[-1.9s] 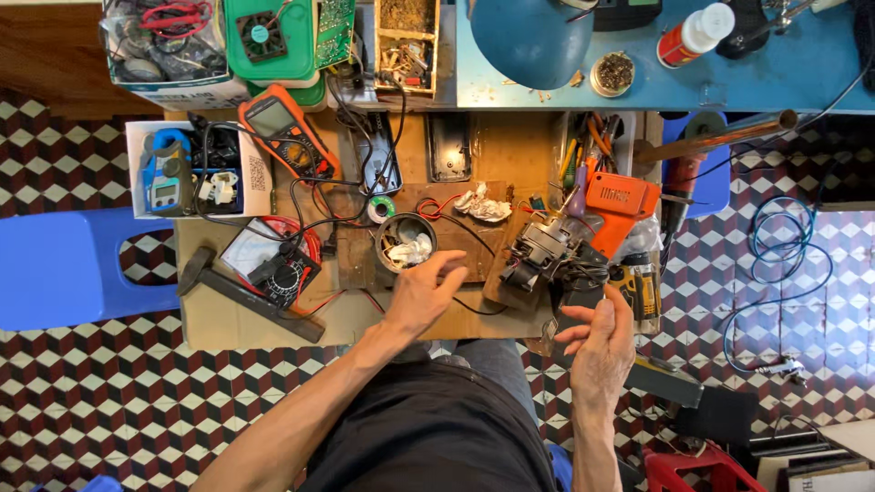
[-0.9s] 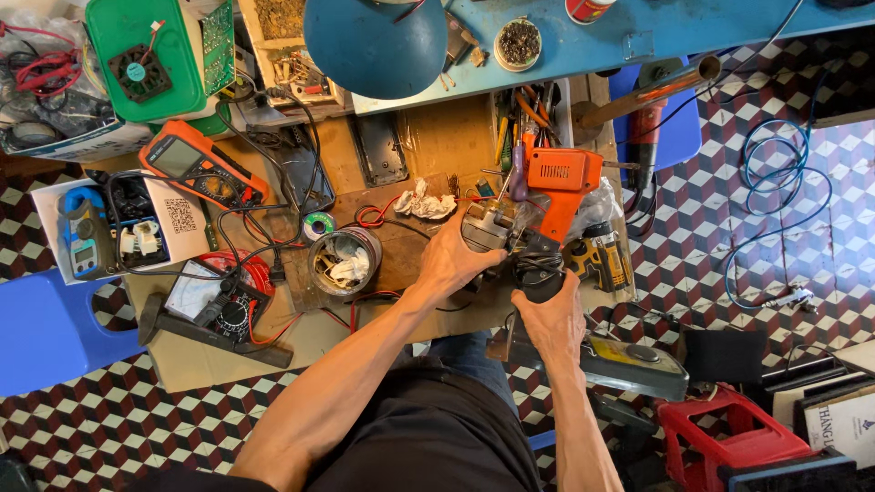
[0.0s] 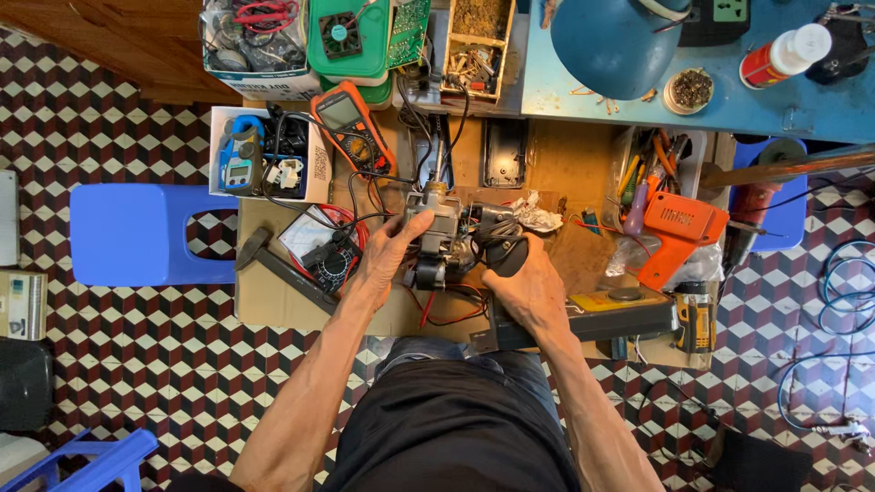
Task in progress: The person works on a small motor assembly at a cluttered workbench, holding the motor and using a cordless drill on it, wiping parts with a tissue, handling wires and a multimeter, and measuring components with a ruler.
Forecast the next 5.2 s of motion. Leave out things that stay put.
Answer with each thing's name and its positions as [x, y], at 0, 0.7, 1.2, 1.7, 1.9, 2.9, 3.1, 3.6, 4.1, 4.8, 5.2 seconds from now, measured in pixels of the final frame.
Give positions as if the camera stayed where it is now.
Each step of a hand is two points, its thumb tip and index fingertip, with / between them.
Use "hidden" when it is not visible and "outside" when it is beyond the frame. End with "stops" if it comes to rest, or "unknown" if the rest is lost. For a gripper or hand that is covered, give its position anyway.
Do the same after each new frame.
fan motor assembly with black stand: [446, 235] [493, 247] [510, 260] [534, 252] [538, 248] [528, 247] [517, 238] [506, 231] [508, 222] stops
yellow and black cordless drill: [690, 321] [690, 321] [690, 321] [690, 321] [721, 320] [867, 384] outside [838, 344] [715, 290] [645, 292] [647, 297]
left hand: [424, 219]/[428, 220] [473, 233]/[470, 230] [488, 243]/[478, 242] [511, 238]/[493, 236] [515, 235]/[492, 232] [505, 234]/[492, 232] [494, 224]/[477, 220] [490, 220]/[473, 218] [490, 215]/[470, 211] stops
right hand: [491, 274]/[526, 237] [526, 281]/[559, 240] [733, 339]/[720, 328] [737, 330]/[730, 333] [722, 320]/[714, 326] [835, 362]/[861, 372] outside outside [693, 305]/[681, 284] [640, 298]/[617, 293] [640, 300]/[619, 296]

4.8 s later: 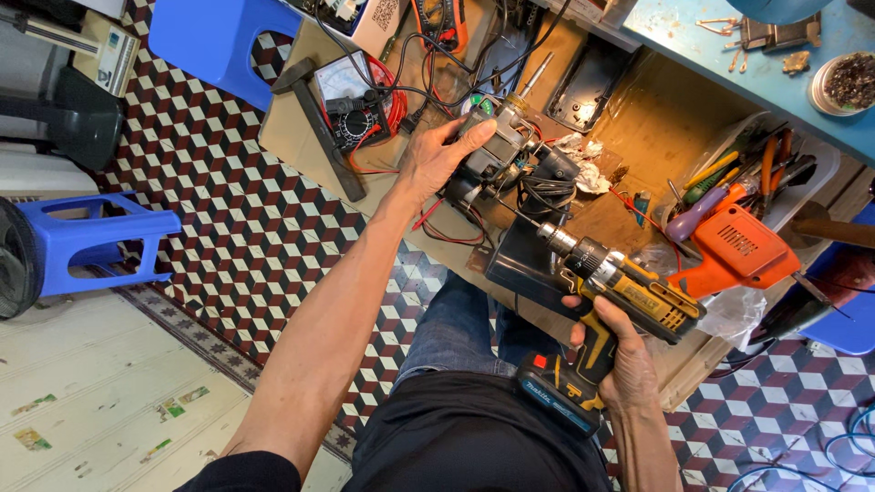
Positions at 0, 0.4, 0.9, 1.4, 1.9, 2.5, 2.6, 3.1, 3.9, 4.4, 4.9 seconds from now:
yellow and black cordless drill: [612, 301] [612, 307] [606, 307] [611, 303] [613, 301] [614, 306] [612, 306] [608, 299] [616, 293] [620, 285] [619, 275]
left hand: [486, 130]/[480, 127] [488, 130]/[486, 129] [488, 130]/[484, 131] [486, 130]/[484, 131] [486, 130]/[479, 127] [485, 132]/[482, 130] [486, 132]/[482, 130] [486, 131]/[481, 129] [442, 163]/[436, 152] [501, 191]/[506, 193] [500, 186]/[508, 185]
right hand: [602, 302]/[586, 289] [601, 305]/[586, 293] [595, 305]/[584, 292] [597, 302]/[583, 289] [598, 304]/[587, 289] [598, 307]/[586, 293] [600, 307]/[586, 294] [609, 297]/[590, 287] [623, 292]/[599, 283] [626, 287]/[602, 275] [623, 277]/[598, 267]

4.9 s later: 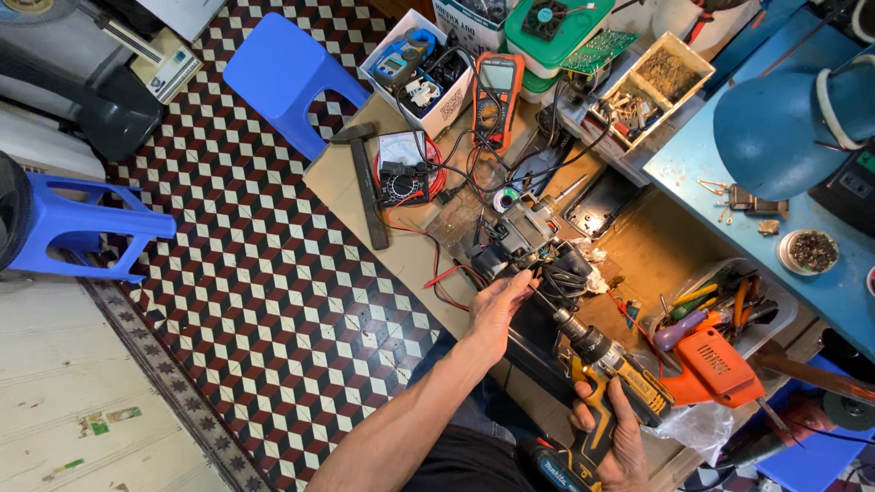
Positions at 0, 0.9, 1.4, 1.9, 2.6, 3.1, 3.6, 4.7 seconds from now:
fan motor assembly with black stand: [528, 235] [528, 235] [528, 235] [528, 235] [528, 235] [528, 235] [528, 235] [533, 258]
yellow and black cordless drill: [610, 380] [618, 393] [654, 428] [667, 441] [670, 446] outside outside [692, 478]
left hand: [523, 278]/[528, 278] [533, 287]/[533, 285] [532, 291]/[532, 288] [540, 298]/[536, 285] [532, 291]/[537, 289] [624, 221]/[619, 223] [634, 207]/[648, 205] [528, 241]/[512, 220]
right hand: [617, 381]/[595, 368] [623, 397]/[602, 382] [644, 432]/[631, 405] [655, 443]/[638, 415] [659, 444]/[642, 419] outside/[675, 467] outside [668, 474]/[681, 482]

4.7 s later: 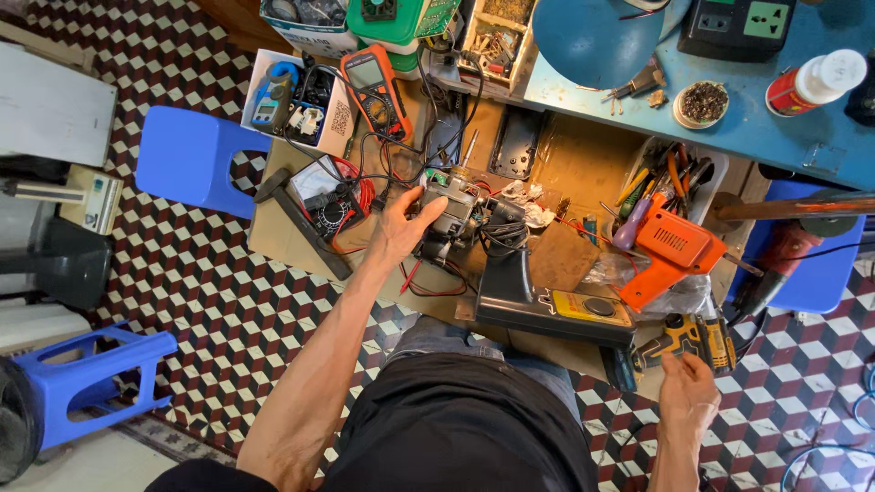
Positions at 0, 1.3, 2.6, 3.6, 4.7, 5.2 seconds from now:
left hand: [440, 205]/[424, 191] [431, 203]/[434, 203] [432, 207]/[438, 202] [408, 213]/[412, 203] [424, 252]/[433, 243] [427, 252]/[434, 246]
right hand: [667, 348]/[683, 349] [473, 256]/[472, 254] [463, 252]/[459, 262] [470, 254]/[464, 262] [462, 256]/[455, 259] [463, 256]/[455, 260]

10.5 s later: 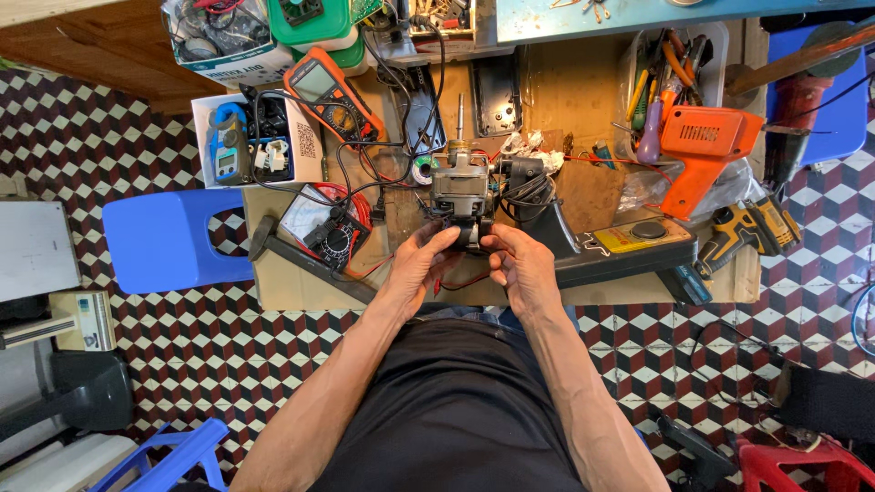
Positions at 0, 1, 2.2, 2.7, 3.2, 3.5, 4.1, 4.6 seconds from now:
fan motor assembly with black stand: [465, 190] [465, 187] [466, 171] stops
crumpled white tissue: [535, 150] [535, 150] [535, 150] [535, 150] [535, 150] [535, 150] [524, 128] [572, 128]
left hand: [450, 231]/[452, 223] [451, 230]/[454, 221] [448, 235]/[444, 214] [426, 229]/[426, 209] [373, 208]/[437, 182] [424, 213]/[436, 202] [383, 304]/[402, 281] [490, 258]/[502, 242]
right hand: [504, 227]/[493, 230] [496, 218]/[491, 227] [552, 225]/[545, 223] [645, 203]/[628, 208] [724, 181]/[668, 182] [799, 175]/[753, 178] [548, 153]/[534, 129] [594, 135]/[594, 129]

